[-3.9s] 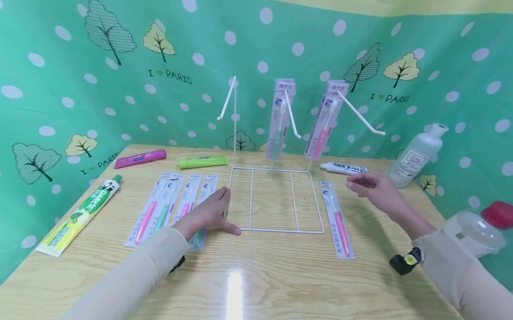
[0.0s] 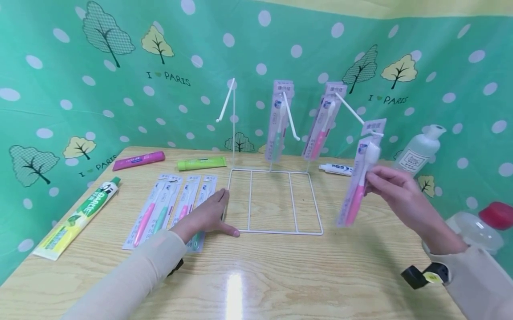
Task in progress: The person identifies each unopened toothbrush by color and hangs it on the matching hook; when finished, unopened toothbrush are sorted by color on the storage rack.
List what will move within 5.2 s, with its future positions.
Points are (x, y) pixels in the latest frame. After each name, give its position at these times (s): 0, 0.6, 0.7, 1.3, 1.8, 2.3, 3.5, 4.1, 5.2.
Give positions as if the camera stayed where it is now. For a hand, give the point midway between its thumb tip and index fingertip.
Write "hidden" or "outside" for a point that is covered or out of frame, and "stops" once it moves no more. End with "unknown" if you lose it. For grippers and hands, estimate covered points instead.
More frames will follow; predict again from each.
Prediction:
packaged pink toothbrush: (360, 174) (344, 155) (341, 150) (331, 136) (327, 132) (326, 129) stops
right hand: (364, 179) (346, 154) (343, 149) (333, 134) (329, 130) (330, 131) (327, 206) (312, 219) unknown

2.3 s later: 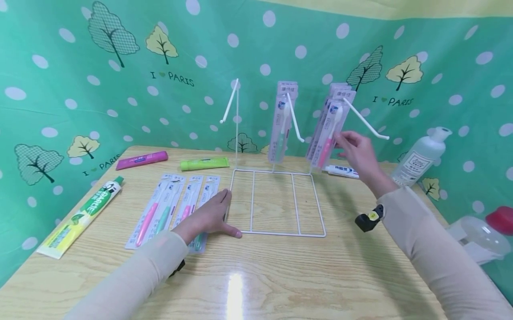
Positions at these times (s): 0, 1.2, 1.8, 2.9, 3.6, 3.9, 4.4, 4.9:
packaged pink toothbrush: (150, 210) (150, 210) (150, 210) (150, 210) (150, 210) (150, 210) (151, 201) (152, 191)
right hand: (334, 133) (331, 208) (315, 221) unknown

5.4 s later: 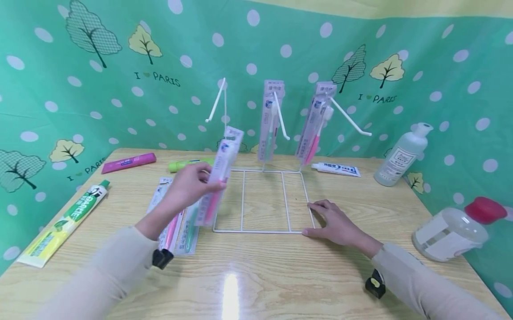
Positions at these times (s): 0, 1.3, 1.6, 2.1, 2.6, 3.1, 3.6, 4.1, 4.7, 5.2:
packaged pink toothbrush: (220, 178) (354, 173) (350, 172) (336, 154) (324, 138) (320, 131) stops
packaged green toothbrush: (160, 195) (160, 195) (160, 195) (160, 195) (160, 195) (160, 195) (160, 195) (160, 195) (160, 195) (156, 217)
left hand: (216, 182) (345, 185) (343, 179) (330, 156) (319, 138) (305, 142) (276, 168) (210, 184) (146, 205) (150, 213)

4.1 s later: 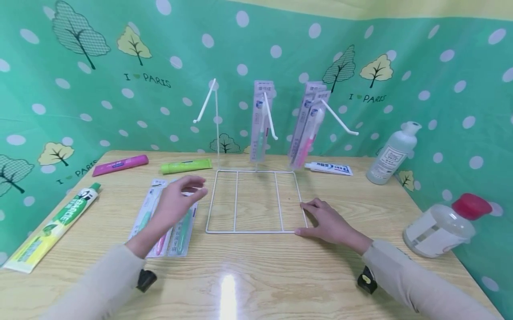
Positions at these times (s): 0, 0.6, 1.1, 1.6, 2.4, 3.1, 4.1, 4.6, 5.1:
packaged green toothbrush: (146, 214) (146, 214) (144, 219) (176, 210) (240, 190) (270, 178) (264, 141) (261, 132) (260, 131)
left hand: (202, 185) (137, 207) (141, 215) unknown

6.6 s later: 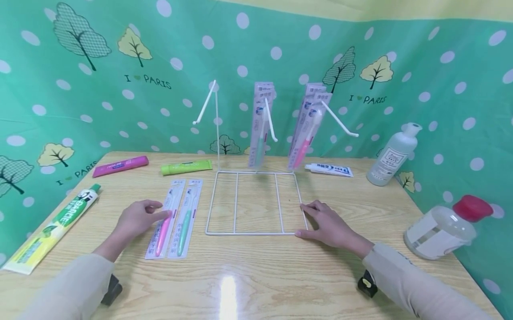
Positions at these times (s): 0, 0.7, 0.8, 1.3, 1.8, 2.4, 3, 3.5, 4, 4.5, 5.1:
packaged pink toothbrush: (166, 219) (159, 217) (163, 215) (218, 193) (289, 191) (334, 176) (325, 165) (317, 144) (314, 138) stops
left hand: (159, 211) (159, 210) (162, 206) (210, 194) (280, 199) (325, 185) (319, 166) (312, 144) (307, 141) (285, 158) (213, 185)

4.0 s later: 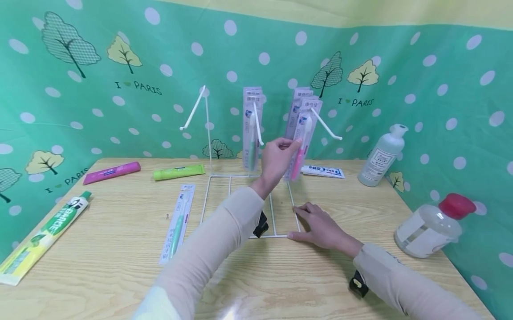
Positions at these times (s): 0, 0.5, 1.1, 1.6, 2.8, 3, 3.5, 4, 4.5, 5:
packaged green toothbrush: (178, 223) (178, 223) (178, 223) (178, 223) (160, 228) (160, 228) (160, 223) (162, 215) (194, 212) (245, 200)
left hand: (296, 143) (274, 160) (204, 188) (172, 215) (174, 222) (174, 222) (173, 214) (178, 204) (211, 208) (245, 207)

